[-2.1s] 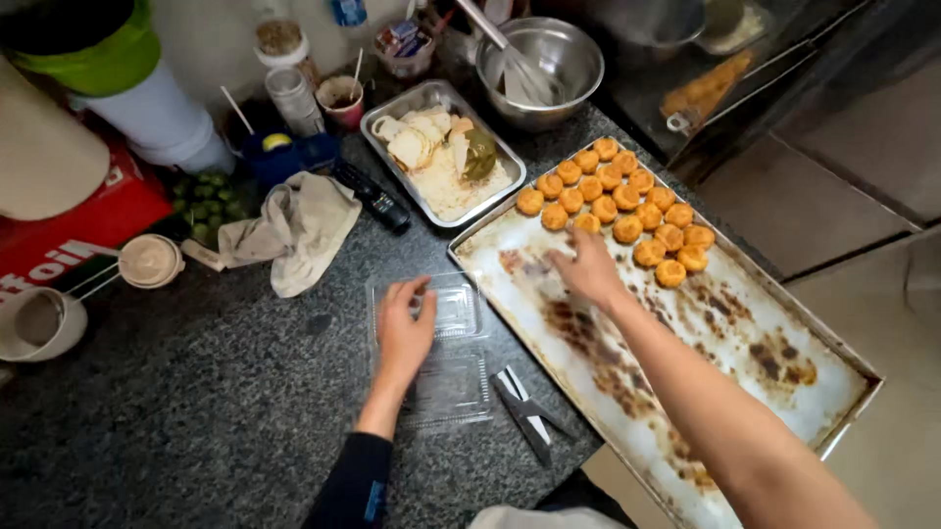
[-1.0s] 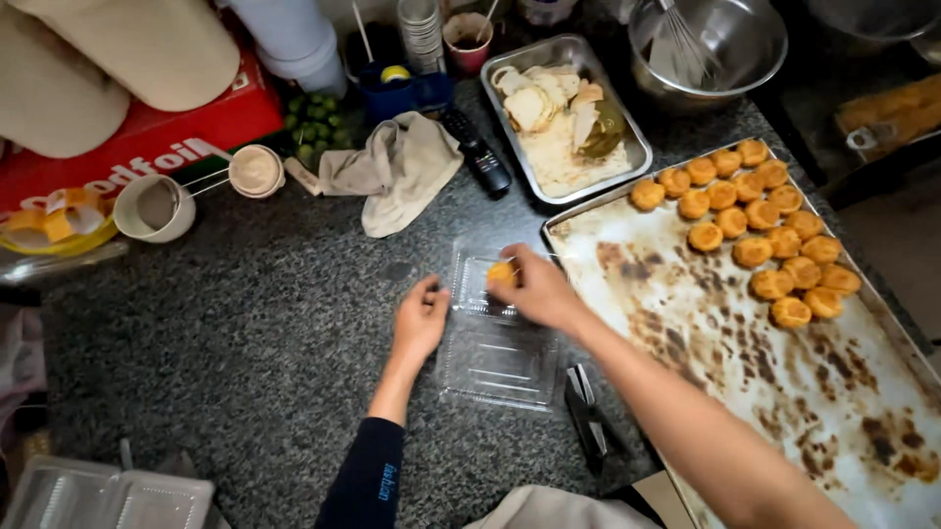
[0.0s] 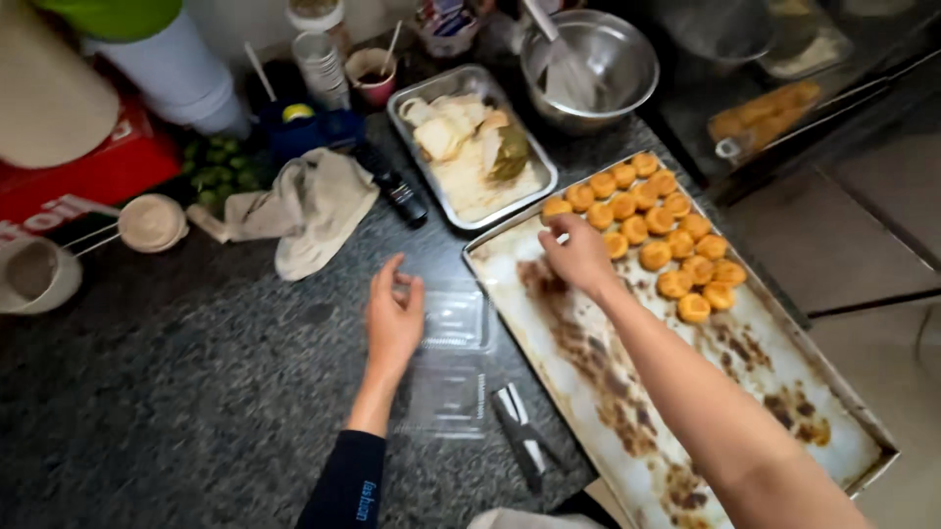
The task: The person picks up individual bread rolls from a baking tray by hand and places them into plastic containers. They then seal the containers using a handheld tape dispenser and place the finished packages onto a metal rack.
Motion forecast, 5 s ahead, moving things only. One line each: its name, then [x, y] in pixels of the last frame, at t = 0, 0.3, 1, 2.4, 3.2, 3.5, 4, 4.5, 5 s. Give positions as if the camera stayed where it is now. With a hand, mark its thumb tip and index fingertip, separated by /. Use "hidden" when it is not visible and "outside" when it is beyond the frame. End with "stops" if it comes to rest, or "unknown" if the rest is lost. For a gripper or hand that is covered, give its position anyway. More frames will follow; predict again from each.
small golden bread roll: [556, 210] [568, 203] [507, 231] hidden hidden [438, 329] stops
small golden bread roll: [579, 197] [579, 197] [579, 197] [579, 197] [570, 187] [490, 267] [468, 319] stops
small golden bread roll: [615, 245] [615, 245] [615, 245] [615, 245] [615, 245] [615, 245] [615, 245] [615, 245] [646, 251]
left hand: [418, 283]/[400, 256] [457, 272]/[442, 248] [410, 278]/[397, 260] [502, 264]/[498, 251] [489, 252]/[487, 241] [428, 277]/[426, 266] [422, 296]/[421, 284] [510, 296]/[507, 283] [552, 290]/[547, 278]
right hand: [543, 234]/[549, 222] [563, 210]/[576, 189] [501, 238]/[513, 217] [596, 218]/[606, 202] [567, 200]/[576, 175] [493, 280]/[491, 252] [474, 329]/[467, 302] [612, 270]/[618, 251] [634, 263]/[650, 244]

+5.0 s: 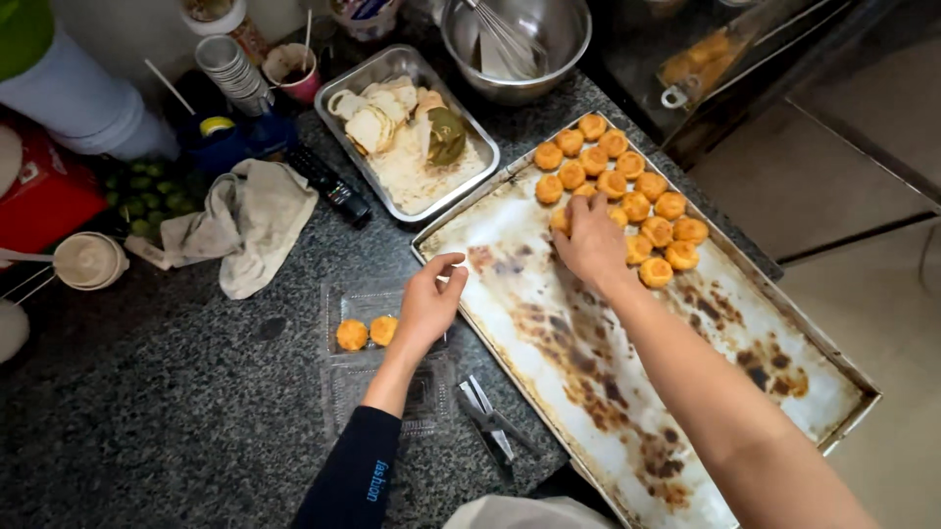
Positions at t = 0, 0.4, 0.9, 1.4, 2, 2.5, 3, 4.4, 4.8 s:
small golden bread roll: [560, 220] [527, 228] [265, 275] [224, 280] [297, 311] stops
small golden bread roll: [590, 204] [590, 204] [590, 204] [590, 204] [590, 204] [591, 229] [487, 213] hidden [356, 348]
small golden bread roll: [656, 272] [656, 272] [656, 272] [656, 272] [656, 272] [656, 272] [656, 272] [656, 272] [622, 265]
left hand: [464, 271]/[461, 257] [409, 281]/[407, 266] [278, 297]/[266, 283] [278, 299]/[275, 289] [394, 258]/[392, 246] [450, 274]/[448, 262] [358, 266]/[355, 253] [322, 256]/[320, 244] [474, 275]/[470, 261]
right hand: [557, 233]/[572, 212] [521, 230]/[546, 207] [290, 275]/[322, 253] [274, 283]/[302, 261] [501, 225]/[519, 213] [578, 236]/[605, 214] [471, 218]/[500, 197] [453, 224]/[466, 220] [614, 277]/[622, 249]

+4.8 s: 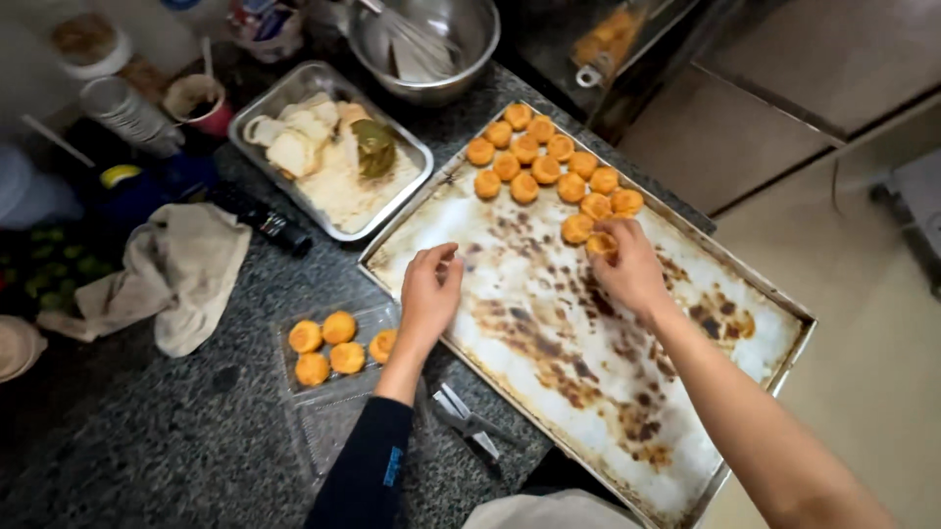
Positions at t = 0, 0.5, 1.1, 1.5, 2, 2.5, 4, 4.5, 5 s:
clear plastic clamshell container: [350, 385] [350, 385] [350, 385] [350, 385] [350, 385] [350, 385] [350, 385] [290, 387] [286, 433]
black plier stapler: [469, 426] [469, 426] [469, 426] [469, 426] [469, 426] [469, 426] [469, 426] [469, 426] [441, 360]
small golden bread roll: [312, 369] [312, 369] [312, 369] [312, 369] [312, 369] [312, 369] [312, 369] [312, 369] [242, 417]
small golden bread roll: [347, 357] [347, 357] [347, 357] [347, 357] [347, 357] [347, 357] [347, 357] [347, 357] [316, 352]
small golden bread roll: [384, 345] [384, 345] [384, 345] [384, 345] [384, 345] [384, 345] [384, 345] [384, 345] [358, 354]
small golden bread roll: [306, 336] [306, 336] [306, 336] [306, 336] [306, 336] [306, 336] [306, 336] [306, 336] [242, 393]
small golden bread roll: [338, 326] [338, 326] [338, 326] [338, 326] [338, 326] [338, 326] [338, 326] [338, 326] [283, 390]
small golden bread roll: [601, 244] [576, 301] [544, 278] [474, 251] [383, 272] [376, 266] [346, 297] [346, 297] [360, 334]
small golden bread roll: [487, 184] [487, 184] [473, 226] [442, 256] [359, 279] [352, 271] [326, 301] [326, 301] [341, 334]
left hand: [460, 262]/[455, 248] [475, 244]/[459, 214] [482, 235]/[470, 212] [450, 269]/[437, 243] [363, 294]/[349, 264] [354, 295]/[340, 254] [335, 347]/[337, 322] [372, 424]/[360, 417] [317, 477]/[325, 450]
right hand: [595, 255]/[601, 227] [569, 313]/[580, 277] [548, 295]/[537, 261] [475, 260]/[468, 236] [380, 280]/[376, 259] [373, 276]/[372, 254] [374, 294]/[383, 291] [410, 342]/[423, 344] [432, 379]/[455, 361]

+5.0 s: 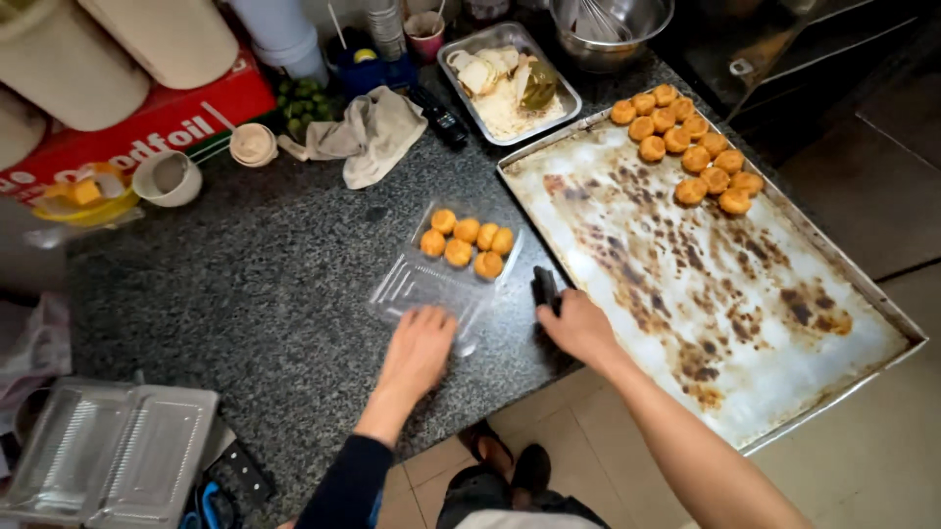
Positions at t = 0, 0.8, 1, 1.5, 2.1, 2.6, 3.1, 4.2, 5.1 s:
clear plastic clamshell container: [448, 275] [444, 299] [468, 312] [548, 354] [548, 348] [542, 344] [537, 338] [503, 327] [515, 304]
black plier stapler: [548, 298] [582, 328] [604, 365] [613, 404] [593, 402] [577, 391] [579, 382] [629, 342] [600, 368]
left hand: [438, 343]/[449, 324] [450, 300]/[418, 268] [480, 318]/[460, 281] [546, 364]/[558, 322] [551, 356]/[558, 318] [546, 352]/[551, 311] [540, 344]/[540, 304] [494, 345]/[467, 310] [533, 362]/[532, 375]
right hand: [539, 308]/[560, 303] [600, 298]/[561, 330] [623, 338]/[588, 372] [629, 384]/[614, 424] [601, 387]/[608, 429] [586, 381]/[597, 422] [578, 384]/[591, 413] [618, 327]/[597, 330] [616, 347]/[595, 388]

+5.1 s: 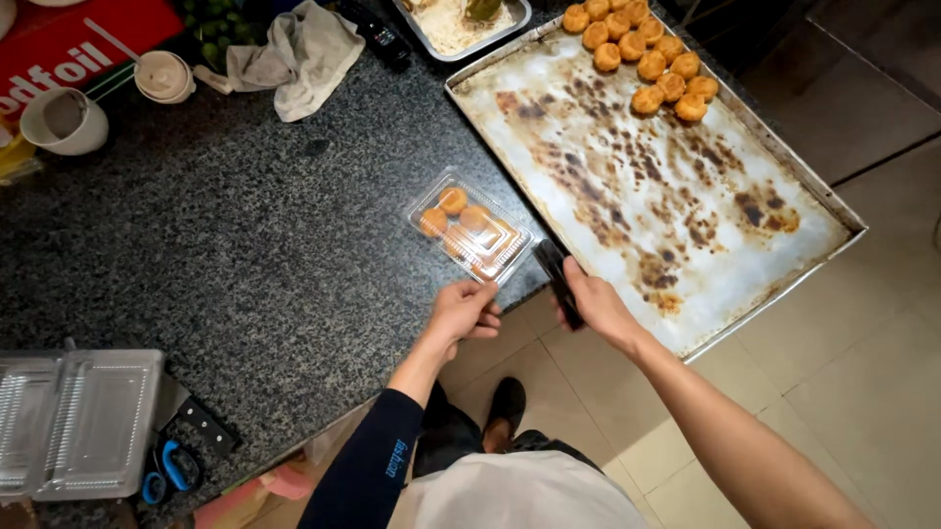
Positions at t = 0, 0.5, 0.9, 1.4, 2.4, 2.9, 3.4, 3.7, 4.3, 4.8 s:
clear plastic clamshell container: [470, 229] [467, 226] [467, 225] [468, 223] [444, 263] [450, 260] [441, 302] [446, 303] stops
black plier stapler: [559, 282] [538, 300] [523, 296] [523, 294] [570, 250] [584, 248] [568, 302] [559, 328] [541, 325] [535, 324]
left hand: [493, 284]/[493, 299] [494, 281]/[496, 294] [494, 282]/[498, 292] [496, 280]/[499, 293] [392, 285]/[382, 280] [482, 239]/[456, 205] [498, 267]/[499, 248] [515, 280]/[512, 282] [522, 290]/[518, 293] [521, 291]/[518, 292]
right hand: [572, 258]/[555, 303] [546, 285]/[553, 331] [531, 283]/[542, 327] [529, 282]/[542, 321] [556, 262]/[548, 231] [576, 239]/[565, 261] [588, 281]/[564, 315] [573, 309]/[579, 355] [553, 318]/[567, 348] [546, 315]/[562, 346]

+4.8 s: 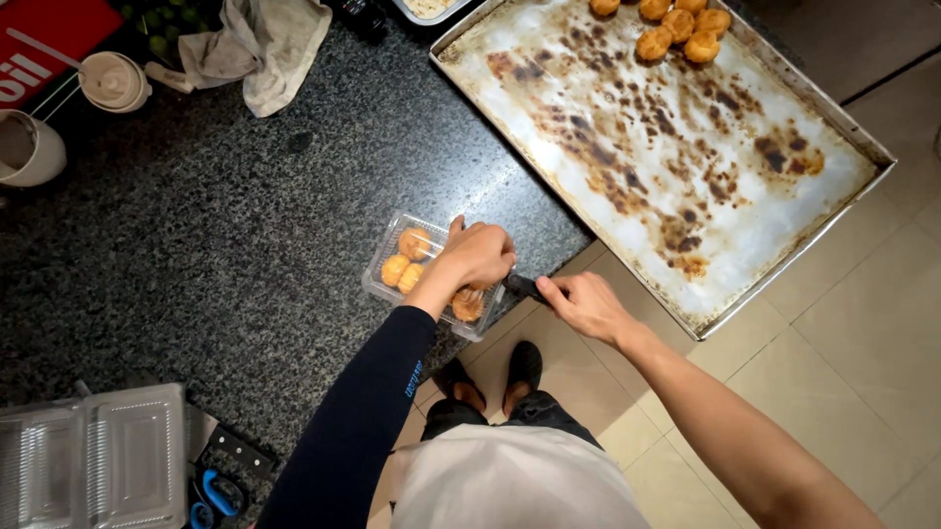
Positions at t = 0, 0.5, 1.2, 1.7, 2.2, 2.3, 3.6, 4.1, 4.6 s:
clear plastic clamshell container: [437, 276] [436, 280] [368, 268] [356, 279] [309, 322] [289, 343] hidden outside outside
black plier stapler: [529, 288] [529, 291] [472, 205] [486, 215] [486, 215] [486, 215] hidden hidden hidden
left hand: [511, 258]/[508, 259] [507, 257]/[506, 260] [344, 246]/[326, 254] [325, 277]/[315, 283] [271, 347]/[273, 352] [252, 380]/[250, 378] unknown
right hand: [538, 281]/[558, 310] [540, 286]/[558, 319] [456, 227]/[484, 199] [390, 271]/[406, 261] [324, 315]/[340, 289] [308, 338]/[324, 303] outside outside outside

